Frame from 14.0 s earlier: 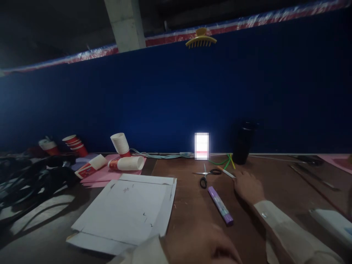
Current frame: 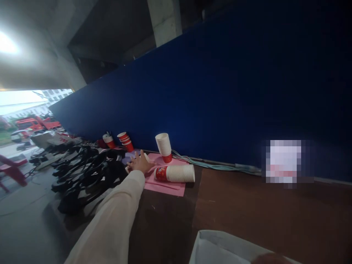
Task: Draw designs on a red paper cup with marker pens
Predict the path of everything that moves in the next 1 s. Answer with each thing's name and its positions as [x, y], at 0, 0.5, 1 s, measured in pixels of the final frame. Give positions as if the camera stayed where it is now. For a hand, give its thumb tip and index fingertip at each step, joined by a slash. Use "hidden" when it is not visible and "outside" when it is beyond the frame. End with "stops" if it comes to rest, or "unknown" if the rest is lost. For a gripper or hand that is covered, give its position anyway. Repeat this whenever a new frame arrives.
shorter stack of red paper cups: [140, 161] [141, 163] [166, 160]
left hand: [153, 163]/[141, 150] [149, 164]/[142, 155] [169, 168]/[162, 148]

